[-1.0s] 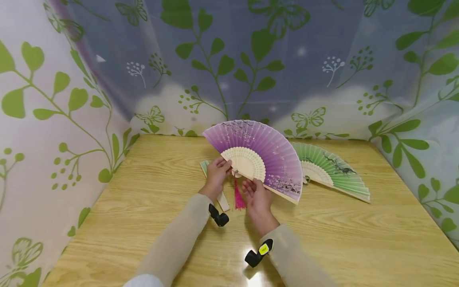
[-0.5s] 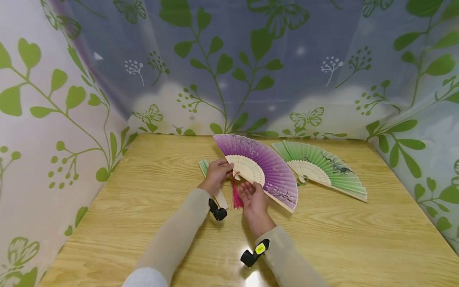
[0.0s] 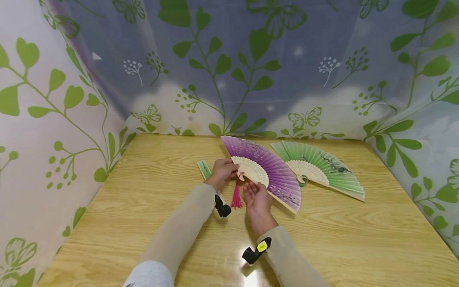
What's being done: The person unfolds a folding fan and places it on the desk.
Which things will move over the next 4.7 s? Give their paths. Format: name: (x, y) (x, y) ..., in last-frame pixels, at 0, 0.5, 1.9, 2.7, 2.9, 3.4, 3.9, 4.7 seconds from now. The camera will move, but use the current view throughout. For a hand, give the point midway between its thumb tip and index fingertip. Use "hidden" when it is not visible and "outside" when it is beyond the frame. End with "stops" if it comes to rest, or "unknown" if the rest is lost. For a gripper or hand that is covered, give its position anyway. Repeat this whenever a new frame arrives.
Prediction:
green folding fan: (206, 172) (206, 172) (206, 172) (212, 185) stops
left hand: (238, 163) (241, 166) (229, 159) (206, 155) (205, 161) (207, 165) stops
right hand: (255, 180) (258, 183) (252, 181) (228, 170) (221, 174) (214, 181) (215, 191) (217, 191)

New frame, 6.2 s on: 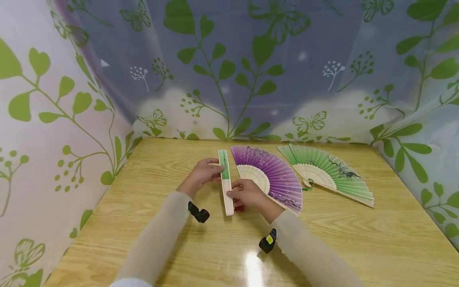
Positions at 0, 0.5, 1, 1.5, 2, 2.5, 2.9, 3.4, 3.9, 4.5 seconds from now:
green folding fan: (226, 180) (232, 181) (235, 183) (237, 180) (238, 176) (239, 172) (239, 170) (239, 168) (239, 166) (238, 163)
left hand: (223, 163) (230, 175) (233, 180) (235, 184) (235, 181) (234, 178) (235, 178) (234, 177) (233, 176) (230, 175)
right hand: (228, 189) (234, 191) (237, 192) (239, 188) (240, 185) (241, 182) (243, 182) (245, 180) (247, 178) (251, 176)

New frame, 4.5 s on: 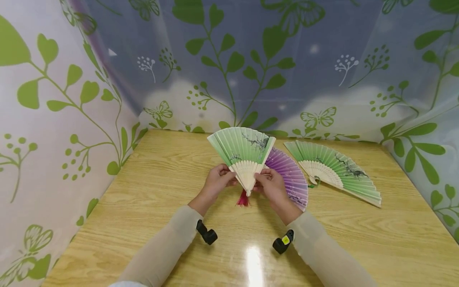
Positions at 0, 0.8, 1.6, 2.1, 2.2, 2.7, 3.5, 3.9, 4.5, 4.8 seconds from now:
green folding fan: (244, 158) (245, 154) (247, 151) (247, 149) (247, 149) (248, 148) (249, 147) (248, 145) (247, 142) (245, 143)
left hand: (235, 170) (234, 169) (234, 168) (234, 167) (234, 167) (233, 166) (229, 165) (228, 163) (224, 161) (219, 159)
right hand: (256, 172) (261, 169) (265, 167) (266, 165) (267, 165) (267, 165) (266, 165) (265, 163) (261, 164) (256, 166)

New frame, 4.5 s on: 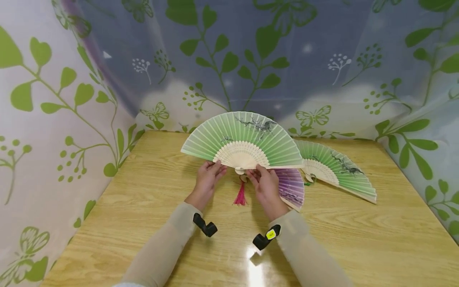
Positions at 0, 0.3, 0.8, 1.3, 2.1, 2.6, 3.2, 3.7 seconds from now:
green folding fan: (242, 142) (241, 142) (232, 146) (223, 157) (216, 169) (213, 174) (210, 177) (207, 179)
left hand: (221, 161) (215, 159) (206, 153) (196, 156) (191, 159) (187, 162) (186, 164) (183, 166)
right hand: (257, 163) (252, 165) (238, 169) (224, 178) (209, 187) (203, 190) (197, 192) (195, 195)

